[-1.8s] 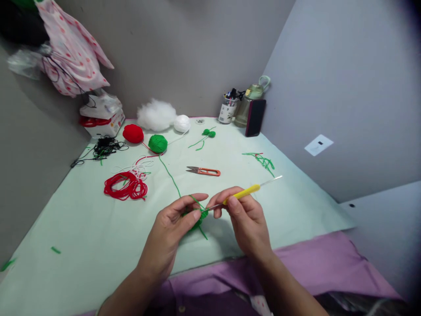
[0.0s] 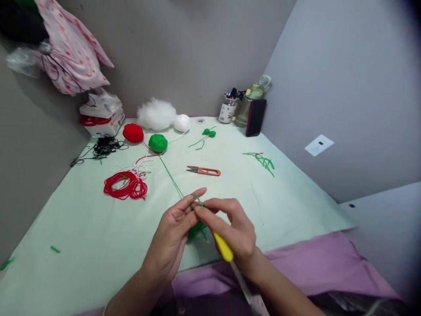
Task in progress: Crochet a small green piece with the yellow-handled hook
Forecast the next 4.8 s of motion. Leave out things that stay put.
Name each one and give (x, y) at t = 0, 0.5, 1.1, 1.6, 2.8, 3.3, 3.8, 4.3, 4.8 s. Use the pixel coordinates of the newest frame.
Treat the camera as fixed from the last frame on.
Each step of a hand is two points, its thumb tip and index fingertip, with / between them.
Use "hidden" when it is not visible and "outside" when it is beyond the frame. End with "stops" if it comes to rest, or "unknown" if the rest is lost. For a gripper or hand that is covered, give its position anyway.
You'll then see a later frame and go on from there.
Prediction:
yellow-handled crochet hook: (224, 248) (246, 200) (353, 146) (396, 59) hidden hidden (284, 189) (315, 258) (278, 213)
small green crochet piece: (200, 209) (203, 211) (323, 192) (416, 65) hidden (220, 246) (197, 223) (199, 215) (185, 206)
loose coil of green yarn: (197, 230) (195, 230) (158, 212) (152, 180) stops
left hand: (206, 205)/(204, 191) (207, 208)/(207, 196) (144, 139)/(155, 158) (116, 59)/(126, 83) unknown
right hand: (206, 219)/(195, 211) (223, 196)/(212, 199) (349, 144)/(310, 167) outside/(404, 53) unknown

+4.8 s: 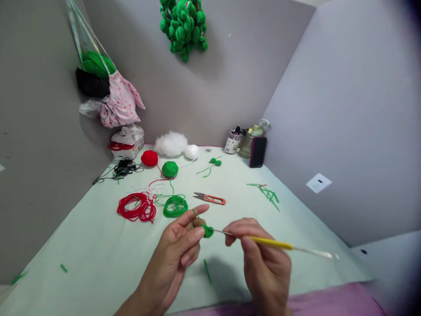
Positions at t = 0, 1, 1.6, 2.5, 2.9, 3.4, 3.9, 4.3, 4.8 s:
yellow-handled crochet hook: (270, 242) (248, 222) (235, 282) (251, 229) (249, 221) (252, 267) (241, 286) (263, 243) (234, 273)
left hand: (210, 225)/(209, 208) (211, 226)/(211, 215) (215, 230)/(210, 214) (215, 229)/(212, 216) (215, 230)/(214, 218) (212, 234)/(212, 221) (216, 229)/(212, 213) (213, 229)/(210, 213) (218, 229)/(213, 210)
right hand: (239, 234)/(226, 235) (233, 221)/(223, 226) (220, 245)/(206, 238) (232, 226)/(222, 229) (237, 222)/(227, 227) (228, 246)/(216, 244) (219, 248)/(209, 239) (240, 236)/(229, 236) (218, 243)/(210, 231)

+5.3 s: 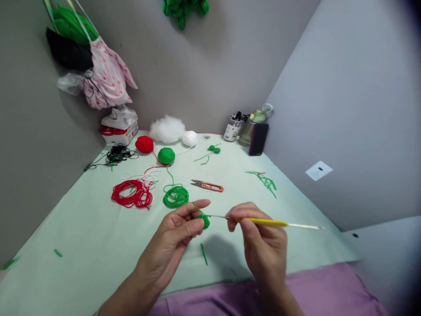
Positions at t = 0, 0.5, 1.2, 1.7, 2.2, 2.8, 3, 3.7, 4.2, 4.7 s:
yellow-handled crochet hook: (266, 222) (251, 218) (264, 220) (264, 221) (255, 223) (260, 221) (265, 222) (261, 222) (264, 239) (260, 254)
small green crochet piece: (204, 222) (212, 225) (206, 222) (209, 224) (214, 228) (211, 226) (209, 224) (209, 225) stops
left hand: (210, 219)/(208, 201) (213, 218)/(213, 203) (208, 213)/(207, 212) (212, 216)/(209, 217) (215, 220)/(209, 192) (214, 217)/(212, 216) (211, 215)/(208, 216) (211, 217)/(208, 218) (213, 218)/(210, 216) (216, 220)/(216, 208)
right hand: (239, 218)/(230, 219) (230, 217)/(220, 218) (243, 216)/(232, 217) (238, 215)/(228, 217) (231, 218)/(221, 221) (232, 214)/(225, 214) (237, 215)/(231, 214) (234, 218)/(227, 218) (230, 226)/(225, 224) (232, 224)/(222, 222)

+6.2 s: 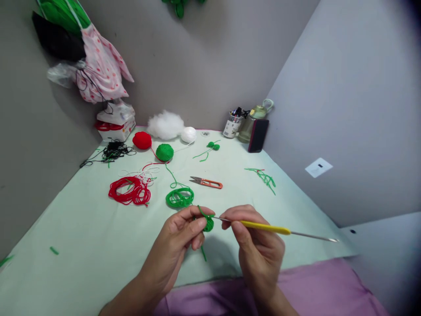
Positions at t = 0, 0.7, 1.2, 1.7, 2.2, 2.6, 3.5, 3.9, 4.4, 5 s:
yellow-handled crochet hook: (266, 227) (254, 228) (253, 209) (257, 242) (250, 216) (252, 208) (252, 258) (255, 225) (250, 207) (240, 248)
small green crochet piece: (208, 224) (216, 230) (210, 225) (211, 224) (210, 225) (208, 223) (210, 223) (205, 219) (204, 233) (203, 218)
left hand: (211, 215)/(214, 215) (218, 230)/(206, 189) (211, 222)/(204, 193) (214, 219)/(209, 195) (215, 222)/(208, 195) (210, 221)/(206, 198) (214, 216)/(210, 195) (212, 216)/(209, 197) (215, 231)/(217, 204) (212, 214)/(207, 196)
right hand: (233, 220)/(227, 221) (226, 222)/(218, 224) (236, 208)/(227, 215) (226, 225)/(217, 222) (225, 214)/(217, 218) (235, 209)/(227, 214) (223, 228)/(211, 225) (228, 216)/(219, 217) (236, 210)/(228, 218) (216, 225)/(205, 220)

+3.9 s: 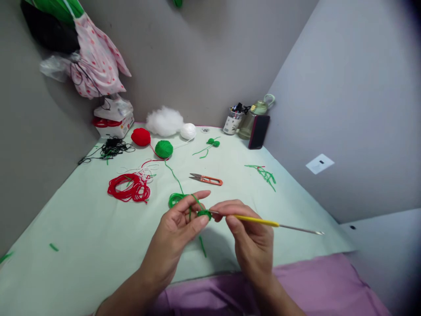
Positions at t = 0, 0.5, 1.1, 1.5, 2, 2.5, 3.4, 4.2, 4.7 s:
yellow-handled crochet hook: (257, 220) (251, 202) (240, 244) (246, 236) (255, 207) (254, 211) (255, 246) (227, 259) (251, 215)
small green crochet piece: (205, 215) (203, 229) (202, 214) (204, 214) (204, 219) (205, 215) (203, 216) (205, 213) (205, 217)
left hand: (211, 212)/(208, 192) (214, 226)/(217, 199) (211, 210)/(207, 192) (211, 210)/(201, 185) (211, 212)/(206, 191) (210, 209)/(206, 189) (211, 217)/(206, 198) (211, 209)/(209, 192) (208, 211)/(207, 190)
right hand: (228, 212)/(219, 213) (236, 205)/(228, 214) (215, 220)/(204, 216) (219, 213)/(210, 212) (233, 205)/(226, 209) (231, 209)/(222, 212) (223, 226)/(211, 221) (215, 222)/(205, 217) (224, 211)/(216, 213)

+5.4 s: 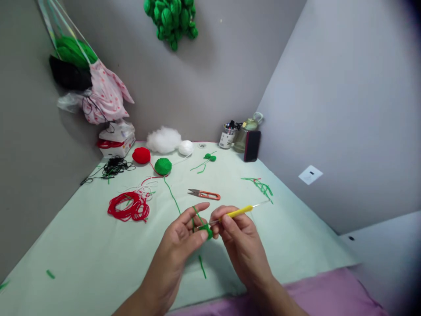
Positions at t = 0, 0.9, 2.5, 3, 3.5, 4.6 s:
yellow-handled crochet hook: (238, 212) (224, 193) outside outside outside (212, 232)
small green crochet piece: (206, 231) (201, 214) outside outside outside (176, 248)
loose coil of green yarn: (189, 236) (196, 240) hidden hidden (245, 166) (182, 183)
left hand: (210, 226)/(207, 205) (208, 194)/(212, 189) (3, 162)/outside unknown
right hand: (223, 215)/(216, 218) (208, 197)/(203, 199) unknown

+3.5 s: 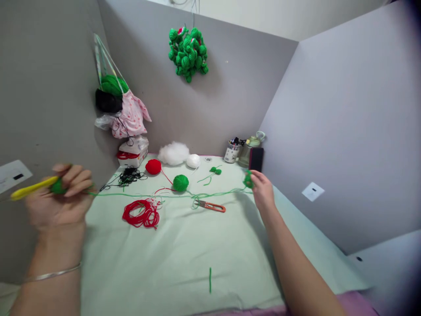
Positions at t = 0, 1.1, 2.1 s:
yellow-handled crochet hook: (34, 187) (224, 229) (233, 231)
small green crochet piece: (58, 187) (198, 240) (194, 239)
loose coil of green yarn: (249, 180) (200, 191) (200, 191)
left hand: (84, 167)/(71, 174) (200, 239)/(198, 220) (198, 239)/(196, 220)
right hand: (249, 171)/(249, 169) (212, 229)/(206, 228) (219, 232)/(209, 236)

